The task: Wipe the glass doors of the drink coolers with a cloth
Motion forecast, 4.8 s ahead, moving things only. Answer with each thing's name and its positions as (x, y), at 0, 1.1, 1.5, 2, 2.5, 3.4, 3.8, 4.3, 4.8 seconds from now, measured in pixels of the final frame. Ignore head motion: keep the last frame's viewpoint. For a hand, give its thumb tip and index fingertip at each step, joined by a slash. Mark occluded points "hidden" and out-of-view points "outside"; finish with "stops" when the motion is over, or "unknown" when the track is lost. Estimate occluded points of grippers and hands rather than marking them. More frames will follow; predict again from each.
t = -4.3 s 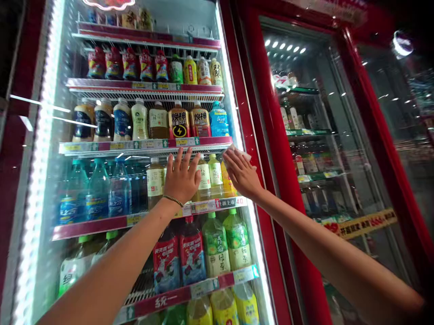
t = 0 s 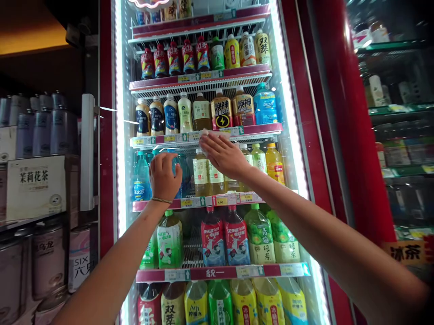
pale pink cloth: (213, 136) (183, 136) (166, 140) (148, 140) (134, 140) (133, 138) (126, 150) (119, 161) (117, 171)
left hand: (176, 164)/(177, 155) (156, 175)/(157, 166) (147, 181)/(148, 171) (130, 187)/(133, 179) (125, 189)/(129, 182) (123, 198)/(129, 189) (123, 199)/(128, 190) (123, 208)/(128, 194) (122, 219)/(126, 205)
right hand: (205, 158)/(195, 139) (176, 157)/(165, 141) (164, 159)/(150, 145) (146, 160)/(130, 148) (131, 161)/(115, 151) (128, 154)/(117, 155) (125, 165)/(115, 167) (124, 172)/(108, 174) (125, 179)/(105, 182)

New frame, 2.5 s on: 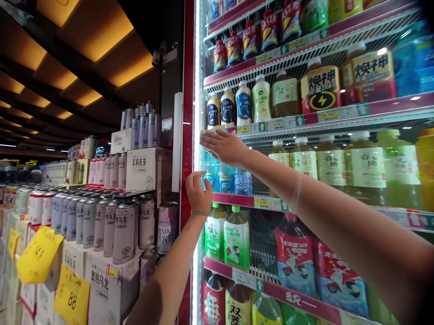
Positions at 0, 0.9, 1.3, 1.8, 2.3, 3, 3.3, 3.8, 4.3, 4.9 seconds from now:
pale pink cloth: (212, 131) (211, 129) (205, 141) (198, 152) (195, 161) (199, 153) (204, 153) (224, 149) (238, 152) (265, 149)
left hand: (203, 179)/(206, 172) (202, 187)/(205, 179) (201, 187)/(205, 180) (201, 196)/(205, 184) (200, 206)/(204, 193) (199, 207)/(204, 195) (200, 207)/(204, 195) (200, 206)/(206, 194) (231, 205)/(239, 196) (247, 198)/(256, 189)
right hand: (208, 152)/(195, 143) (206, 146)/(196, 146) (204, 155)/(195, 157) (201, 163)/(189, 163) (201, 169)/(187, 170) (203, 172)/(186, 169) (209, 172)/(193, 166) (224, 173)/(205, 165) (239, 173)/(219, 165) (266, 172)/(246, 161)

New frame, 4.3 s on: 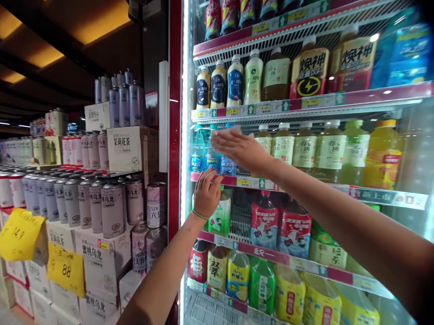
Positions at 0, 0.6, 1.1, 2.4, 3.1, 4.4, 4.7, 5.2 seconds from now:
pale pink cloth: (225, 134) (250, 132) (278, 128) (312, 126) (312, 133) (368, 137) (388, 139) outside
left hand: (216, 184)/(224, 176) (231, 178)/(239, 169) (229, 174)/(236, 164) (268, 172)/(275, 163) (268, 173)/(276, 163) (282, 184)/(304, 168) (282, 185)/(305, 170) (327, 190)/(359, 174)
right hand: (225, 154)/(206, 146) (249, 154)/(232, 143) (267, 153)/(253, 136) (300, 151)/(287, 134) (305, 159)/(293, 141) (340, 166)/(354, 138) (354, 164)/(367, 136) (406, 164)/(430, 132)

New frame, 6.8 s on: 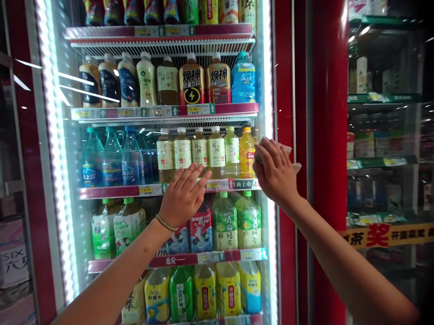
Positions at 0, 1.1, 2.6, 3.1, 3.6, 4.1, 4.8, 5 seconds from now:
pale pink cloth: (278, 154) (262, 181) (203, 185) (225, 178) (207, 159) (224, 190) (199, 170) (192, 169)
left hand: (202, 188)/(212, 171) (201, 188)/(207, 170) (193, 195)/(196, 192) (208, 195)/(224, 190) (208, 176)/(215, 170) (217, 196)/(225, 195) (199, 182)/(209, 176) (192, 186)/(200, 181)
right hand: (258, 162)/(255, 141) (236, 183)/(238, 160) (212, 184)/(209, 161) (259, 148)/(255, 127) stops

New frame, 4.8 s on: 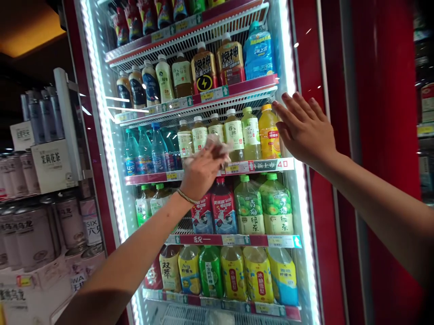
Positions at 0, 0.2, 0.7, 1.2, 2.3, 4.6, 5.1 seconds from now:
pale pink cloth: (214, 153) (209, 152) (195, 149) (197, 143) (182, 166) (156, 176) (142, 166)
left hand: (215, 164)/(225, 157) (209, 169)/(217, 163) (196, 164)/(202, 157) (198, 160)/(205, 153) (184, 175)/(194, 167) (156, 190)/(164, 178) (145, 179)/(147, 165)
right hand: (277, 124)/(272, 103) (277, 124)/(273, 103) (276, 125)/(272, 104) (276, 124)/(273, 103) (275, 125)/(273, 104) (247, 147)/(242, 125) (173, 179)/(156, 161)

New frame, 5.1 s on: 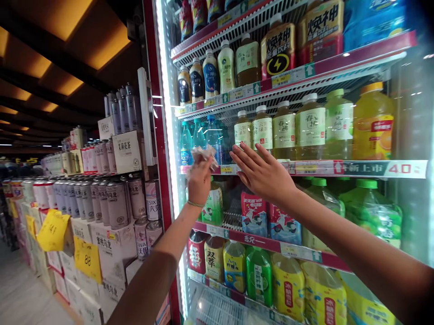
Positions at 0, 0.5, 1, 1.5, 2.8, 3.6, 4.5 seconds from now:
pale pink cloth: (204, 157) (212, 171) (206, 165) (207, 160) (189, 177) (209, 188) (177, 174)
left hand: (205, 171)/(210, 157) (211, 177)/(218, 169) (205, 170)/(206, 157) (205, 167)/(211, 161) (187, 180)/(191, 174) (203, 190)/(209, 186) (181, 178)/(182, 171)

